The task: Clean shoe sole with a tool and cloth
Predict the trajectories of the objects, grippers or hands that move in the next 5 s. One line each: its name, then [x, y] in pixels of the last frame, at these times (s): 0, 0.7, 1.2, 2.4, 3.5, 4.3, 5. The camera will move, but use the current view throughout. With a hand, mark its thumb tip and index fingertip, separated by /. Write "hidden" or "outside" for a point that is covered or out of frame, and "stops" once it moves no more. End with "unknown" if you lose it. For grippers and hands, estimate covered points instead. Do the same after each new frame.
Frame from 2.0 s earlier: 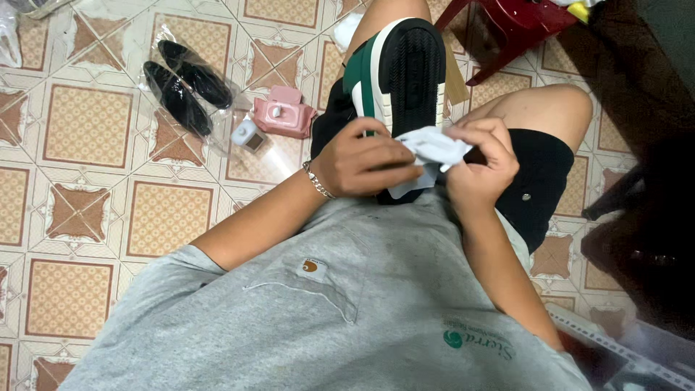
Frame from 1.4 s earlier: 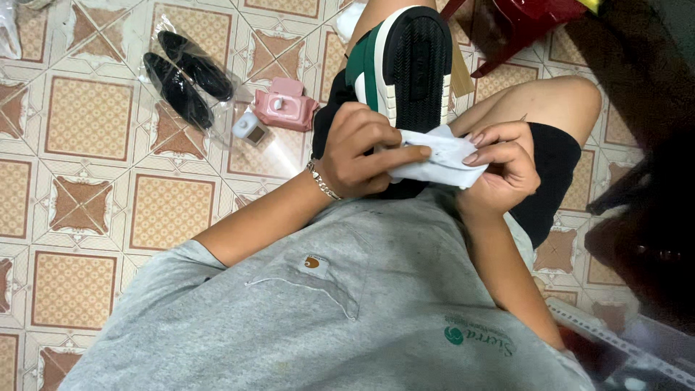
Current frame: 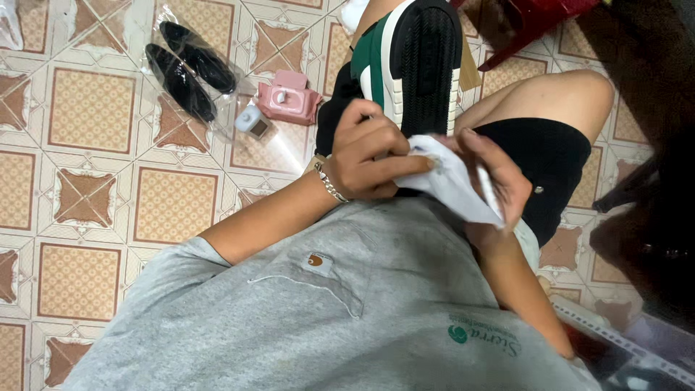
green and white sneaker with black sole: [415, 85] [413, 101] [396, 106] [405, 100] [411, 120] [415, 125] [415, 125]
white cleaning cloth: [451, 179] [497, 171] [493, 163] [487, 162] [460, 162] [438, 93] [424, 88]
thin white-handled cleaning tool: [488, 190] [517, 189] [532, 189] hidden hidden [563, 178] [492, 145]
left hand: [413, 166]/[433, 161] [404, 30]/[426, 1] [361, 39]/[396, 3] [383, 26]/[400, 2] [390, 100]/[434, 31] [435, 62]/[441, 49] [413, 43]/[428, 47]
right hand: [458, 190]/[464, 139] [527, 157]/[533, 153] [513, 140]/[519, 138] [502, 139]/[512, 137] [473, 136]/[479, 132] [625, 202]/[570, 134] [469, 108]/[487, 131]

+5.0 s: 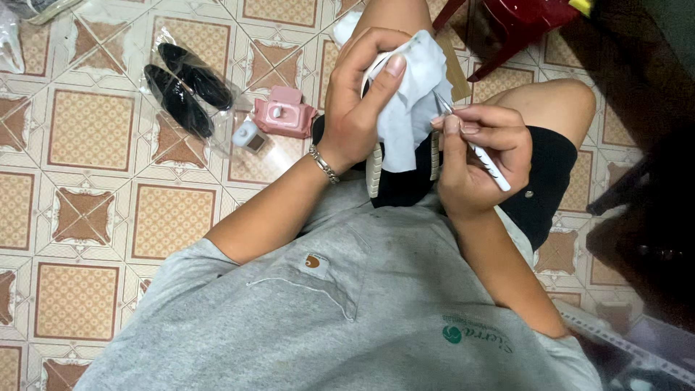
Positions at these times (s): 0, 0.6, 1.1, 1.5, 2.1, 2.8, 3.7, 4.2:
white cleaning cloth: [410, 98] [412, 95] [404, 91] stops
thin white-handled cleaning tool: [478, 150] [459, 137] [460, 129] [456, 135] [453, 126] [474, 109] [461, 140] [459, 141]
left hand: [398, 57]/[413, 61] [400, 50]/[412, 54] [395, 50]/[410, 53] [391, 47]/[405, 48] [390, 49]/[404, 50] [388, 45]/[401, 46] [406, 54]/[406, 42] [404, 52]/[408, 43]
right hand: [455, 116]/[472, 137] [439, 108]/[434, 128] [439, 102]/[432, 130] [438, 105]/[431, 133] [434, 100]/[429, 126] [444, 83]/[455, 87] [439, 103]/[440, 117] [439, 106]/[441, 121]

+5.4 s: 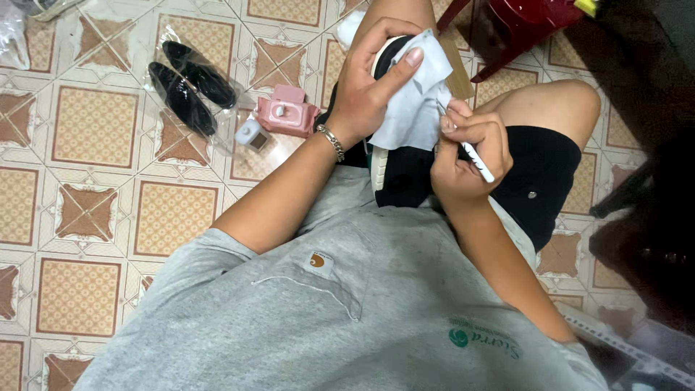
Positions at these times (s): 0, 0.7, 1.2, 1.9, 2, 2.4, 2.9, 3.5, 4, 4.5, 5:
white cleaning cloth: [414, 91] [405, 86] [410, 87] [412, 86] [412, 85] [415, 87] [410, 85] stops
thin white-handled cleaning tool: [467, 147] [467, 139] [463, 135] [459, 138] [461, 128] [464, 130] [457, 130] [458, 107] [468, 119] [463, 114] [466, 111]
left hand: [418, 51]/[421, 40] [404, 47]/[406, 37] [411, 49]/[412, 38] [414, 49]/[413, 40] [414, 47]/[414, 38] [415, 49]/[415, 42] [414, 49]/[415, 40] [409, 47]/[408, 38] [412, 47]/[411, 40] stops
right hand: [450, 115]/[449, 132] [444, 111]/[442, 132] [444, 107]/[444, 127] [441, 112]/[435, 130] [442, 104]/[435, 122] [443, 104]/[437, 125] [438, 104]/[432, 125] [431, 75]/[426, 99] [444, 87]/[438, 121] [439, 86]/[434, 110] [442, 82]/[435, 111]

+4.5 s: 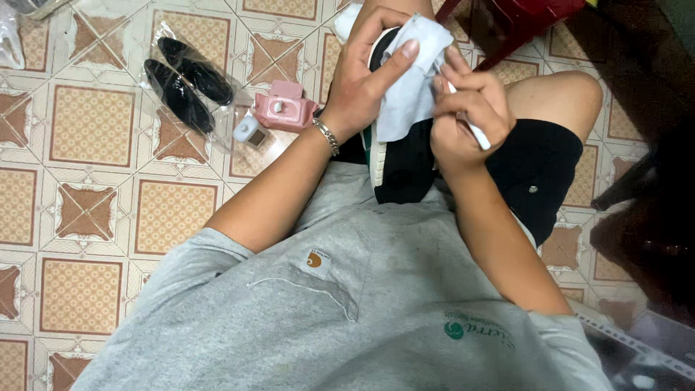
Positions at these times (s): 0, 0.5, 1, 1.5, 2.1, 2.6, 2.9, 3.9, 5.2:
green and white sneaker with black sole: [403, 117] [400, 117] [405, 116] [409, 118] [406, 136] [410, 136] [408, 137] [402, 135] [409, 132]
thin white-handled cleaning tool: [464, 109] [467, 105] [470, 101] [477, 101] [491, 80] [482, 100] [477, 116] [474, 87] [475, 67]
right hand: [439, 80]/[433, 105] [442, 76]/[435, 106] [444, 74]/[440, 104] [447, 69]/[445, 103] [459, 69]/[466, 73] [464, 85]/[460, 98] [458, 78]/[452, 95] [441, 57]/[449, 74] [436, 32]/[446, 51]

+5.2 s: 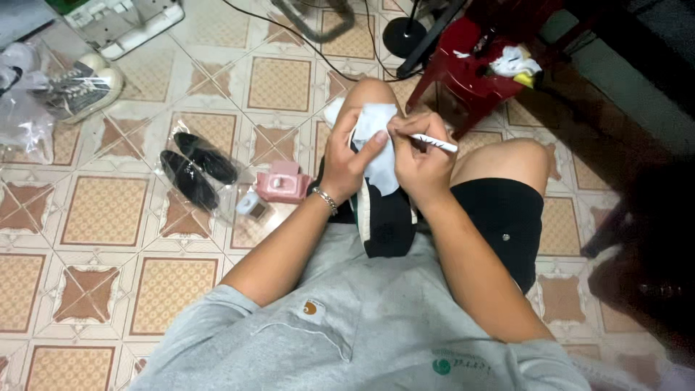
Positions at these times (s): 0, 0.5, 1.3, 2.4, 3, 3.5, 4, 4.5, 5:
white cleaning cloth: [378, 146] [381, 150] [379, 152] [383, 160] [408, 150] [449, 174] [458, 185] [464, 183] [458, 187]
thin white-handled cleaning tool: [426, 139] [429, 151] [498, 177] [454, 239] [480, 187] [523, 217] [508, 213] [506, 215] [505, 223]
left hand: [386, 129]/[376, 123] [381, 132]/[382, 119] [378, 137]/[372, 125] [379, 145]/[375, 131] [361, 132]/[377, 117] [371, 138]/[370, 111] [371, 146]/[366, 119] [337, 143]/[364, 116] [335, 146]/[361, 120]
right hand: [394, 118]/[403, 129] [406, 136]/[411, 149] [464, 158]/[473, 170] [424, 231]/[423, 237] [458, 151]/[452, 156] [507, 177]/[493, 173] [496, 176]/[493, 186] [483, 180]/[496, 196] [472, 181]/[494, 170]

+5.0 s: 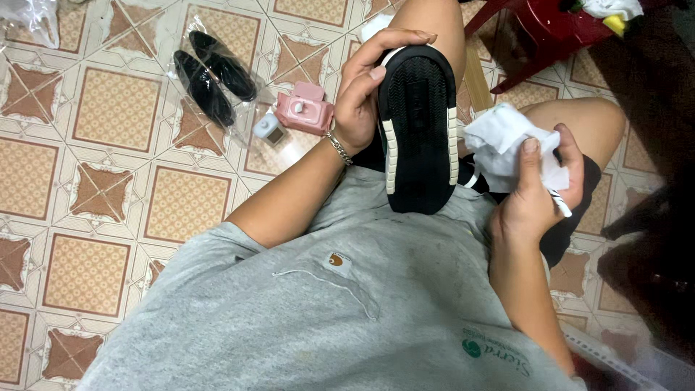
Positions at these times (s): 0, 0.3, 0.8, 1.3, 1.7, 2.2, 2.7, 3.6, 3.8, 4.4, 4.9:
white cleaning cloth: [510, 148] [522, 145] [517, 147] [422, 176] [386, 115] [416, 95] [406, 93] [408, 86] [410, 85] [410, 83] [414, 88]
thin white-handled cleaning tool: [556, 199] [558, 197] [558, 198] [489, 231] [446, 128] [503, 100] [463, 111] [471, 86] [472, 90] [475, 89] [477, 87]
left hand: [383, 73]/[422, 42] [390, 60]/[428, 38] [411, 66]/[431, 31] [388, 63]/[427, 30] [404, 71]/[427, 32] [405, 102]/[424, 16] [409, 99]/[429, 16] [412, 78]/[433, 20] [411, 81]/[433, 18] [412, 80]/[436, 29] [414, 79]/[438, 31]
right hand: [530, 143]/[562, 135] [544, 148]/[570, 135] [538, 149]/[564, 138] [455, 194]/[439, 189] [405, 93]/[417, 76] [456, 67]/[521, 41] [439, 86]/[447, 84] [436, 69]/[456, 74] [440, 71]/[460, 80] [436, 70]/[451, 81] [447, 65]/[466, 80]

